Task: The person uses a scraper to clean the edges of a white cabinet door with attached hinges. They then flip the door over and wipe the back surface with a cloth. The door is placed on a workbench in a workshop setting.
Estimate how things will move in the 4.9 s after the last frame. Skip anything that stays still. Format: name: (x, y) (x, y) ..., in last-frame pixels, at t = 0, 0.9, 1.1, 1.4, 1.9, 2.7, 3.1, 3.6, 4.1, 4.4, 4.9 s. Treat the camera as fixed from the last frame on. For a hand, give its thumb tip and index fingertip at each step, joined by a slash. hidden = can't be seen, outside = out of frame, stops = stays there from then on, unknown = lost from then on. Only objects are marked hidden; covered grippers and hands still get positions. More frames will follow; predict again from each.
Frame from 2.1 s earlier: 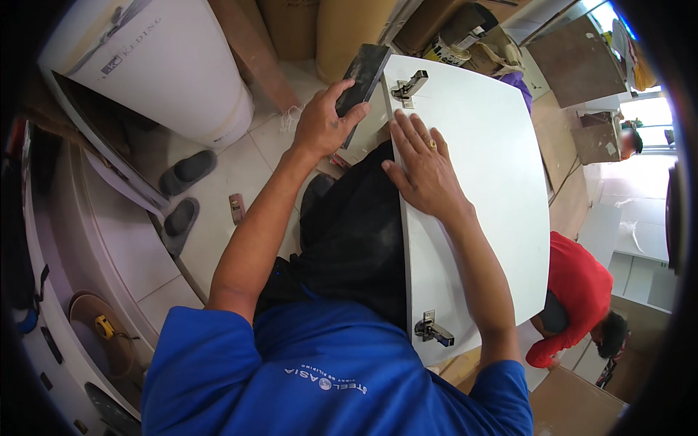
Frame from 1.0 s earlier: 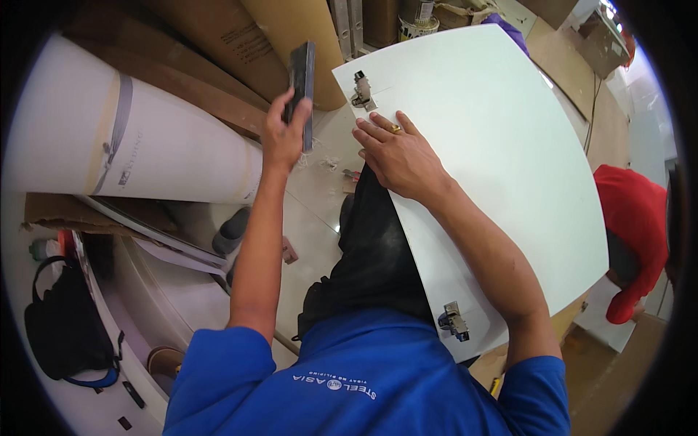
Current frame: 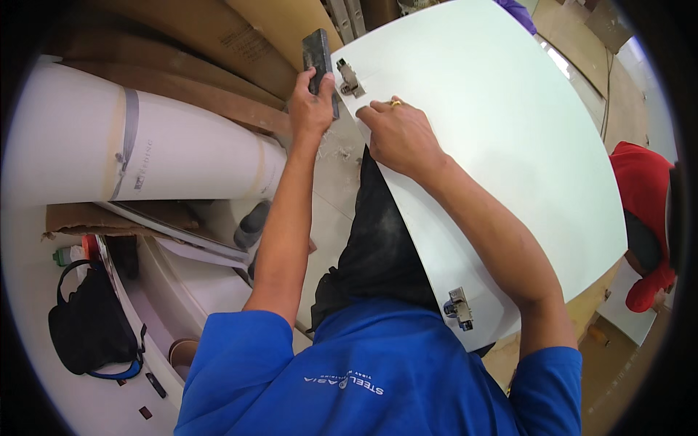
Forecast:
white cabinet door with hinges: (494, 147) (488, 150) (490, 151) (492, 151) (477, 152) (494, 165) (488, 160) (478, 168) (481, 159) (480, 155) (482, 166)
dark rectangular sanding block: (321, 74) (332, 137) (339, 120) (307, 95) (306, 95) (365, 179) (367, 174) (359, 144) (365, 123) (384, 131) (404, 226)
left hand: (332, 78)/(313, 74) (343, 149)/(326, 139) (350, 129)/(330, 121) (320, 100)/(308, 97) (315, 97)/(306, 100) (358, 208)/(351, 178) (359, 202)/(354, 167) (359, 179)/(351, 141) (362, 151)/(358, 118) (377, 161)/(371, 129) (379, 269)/(379, 224)
right hand: (380, 133)/(371, 124) (389, 112)/(373, 100) (392, 110)/(375, 98) (400, 106)/(379, 92) (521, 64)/(531, 54) (556, 96)/(564, 116) (554, 97)/(561, 113) (544, 101)/(550, 114) (553, 98)/(560, 110) (556, 92)/(561, 103) (551, 103)/(554, 114)

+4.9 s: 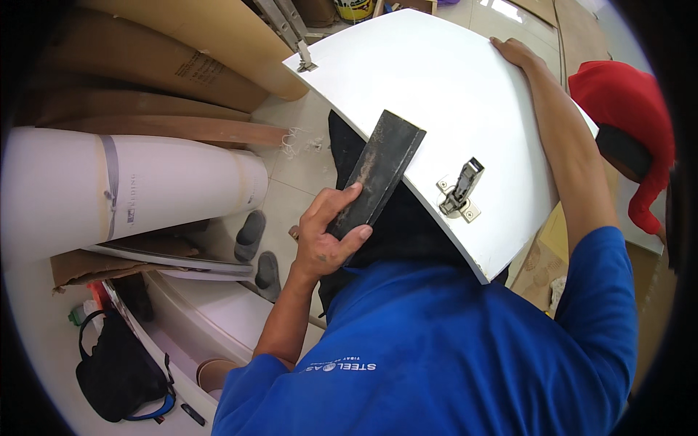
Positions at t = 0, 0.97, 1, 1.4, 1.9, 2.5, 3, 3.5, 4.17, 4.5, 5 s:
white cabinet door with hinges: (447, 118) (452, 111) (453, 113) (450, 102) (451, 99) (453, 99) (452, 101) (454, 110) (456, 110) (459, 108) (458, 101)
dark rectangular sanding block: (374, 180) (360, 159) (369, 172) (371, 120) (364, 116) (373, 111) (351, 116) (338, 138) (376, 161) (355, 115) (342, 88)
left hand: (362, 227)/(351, 185) (351, 177)/(337, 140) (361, 204)/(347, 161) (371, 155)/(356, 121) (366, 145)/(349, 117) (372, 142)/(354, 111) (356, 144)/(340, 117) (347, 172)/(334, 145) (376, 190)/(360, 155) (366, 143)/(348, 114) (347, 111)/(333, 91)
right hand: (492, 38)/(500, 49) (494, 38)/(505, 45) (495, 39)/(505, 47) (494, 25)/(507, 36) (503, 22)/(517, 35) (508, 20)/(524, 33) (508, 20)/(523, 35) (503, 38)/(514, 46) (508, 40)/(518, 51) (509, 39)/(520, 50) (518, 35)/(530, 47)

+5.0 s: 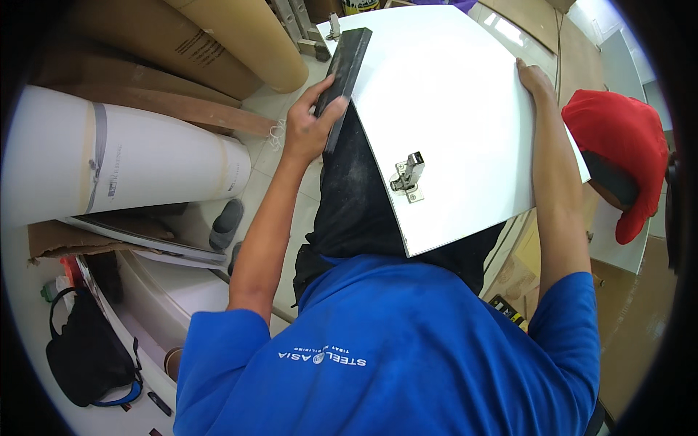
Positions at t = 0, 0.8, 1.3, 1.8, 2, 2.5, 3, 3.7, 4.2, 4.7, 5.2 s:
white cabinet door with hinges: (449, 113) (448, 112) (445, 114) (441, 106) (442, 115) (441, 114) (451, 108) (455, 136) (434, 113) (434, 117) (423, 121)
dark rectangular sanding block: (341, 85) (339, 68) (349, 92) (350, 96) (338, 102) (361, 156) (319, 142) (279, 155) (272, 157) (267, 157) (281, 181)
left hand: (343, 108)/(331, 87) (347, 86)/(333, 72) (353, 119)/(340, 95) (353, 120)/(341, 97) (333, 121)/(324, 98) (350, 175)/(339, 144) (304, 153)/(312, 137) (273, 167)/(274, 153) (269, 171)/(266, 160) (262, 171)/(262, 158) (272, 205)/(267, 182)
right hand: (519, 58)/(529, 71) (517, 59)/(526, 70) (511, 53)/(521, 63) (516, 43)/(528, 59) (521, 48)/(531, 65) (519, 54)/(527, 64) (523, 62)/(539, 79) (544, 158)/(543, 166) (380, 162)/(361, 135) (351, 54)/(350, 36) (341, 61)/(339, 52)

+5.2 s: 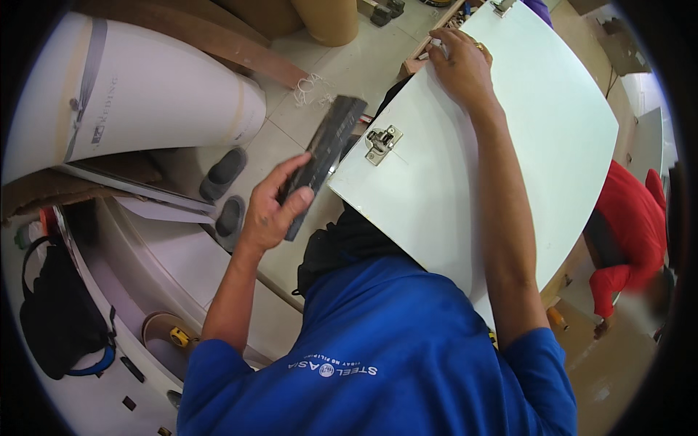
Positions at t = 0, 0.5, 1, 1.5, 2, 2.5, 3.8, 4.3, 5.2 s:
dark rectangular sanding block: (323, 161) (355, 138) (342, 166) (317, 164) (323, 203) (328, 177) (336, 167) (336, 199) (323, 192)
left hand: (307, 191)/(302, 156) (347, 173)/(339, 138) (340, 211)/(327, 176) (320, 198)/(300, 167) (339, 217)/(316, 185) (342, 197)/(318, 165) (349, 191)/(326, 162) (345, 211)/(328, 175) (329, 216)/(310, 185)
right hand: (430, 46)/(428, 33) (426, 54)/(427, 51) (427, 50)/(429, 49) (421, 45)/(419, 43) (420, 45)/(417, 41) (419, 43)/(416, 41) (418, 43)/(412, 37) (418, 47)/(419, 43) (424, 44)/(419, 41)

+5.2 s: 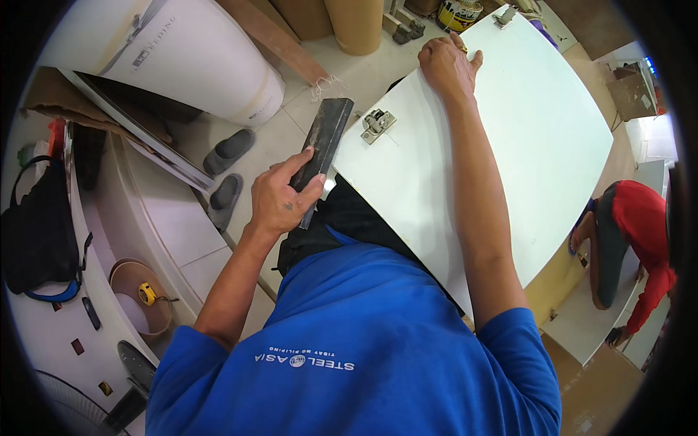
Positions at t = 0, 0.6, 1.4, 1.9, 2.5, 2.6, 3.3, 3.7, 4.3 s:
dark rectangular sanding block: (321, 156) (285, 160) (347, 118) (333, 153) (338, 134) (327, 156) (347, 133) (343, 146) (337, 139)
left hand: (322, 178)/(310, 149) (291, 194)/(279, 165) (350, 147)/(334, 120) (331, 181)/(321, 147) (341, 158)/(327, 132) (338, 169)/(323, 141) (345, 162)/(335, 131) (343, 171)/(335, 136) (345, 155)/(329, 130)

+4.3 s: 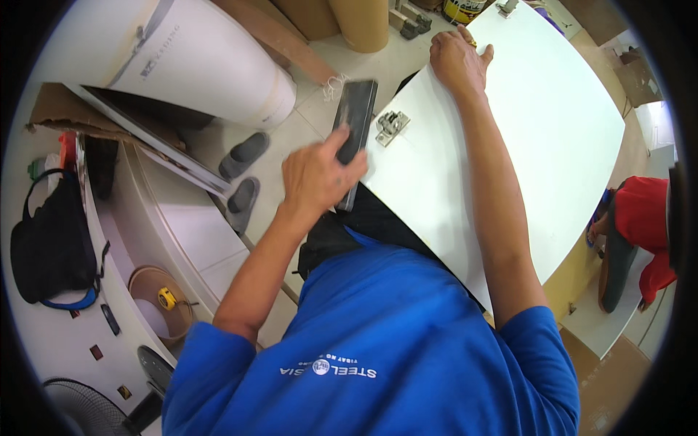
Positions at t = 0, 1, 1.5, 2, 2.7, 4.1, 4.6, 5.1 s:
white cabinet door with hinges: (504, 142) (499, 151) (496, 159) (497, 161) (495, 161) (495, 157) (495, 156) (501, 150)
dark rectangular sanding block: (353, 138) (362, 118) (352, 146) (339, 173) (362, 114) (337, 156) (340, 168) (308, 166)
left hand: (363, 155)/(345, 130) (366, 144)/(350, 117) (351, 174)/(340, 140) (335, 206)/(327, 168) (364, 143)/(347, 118) (342, 180)/(327, 149) (354, 184)/(339, 151) (308, 199)/(299, 170)

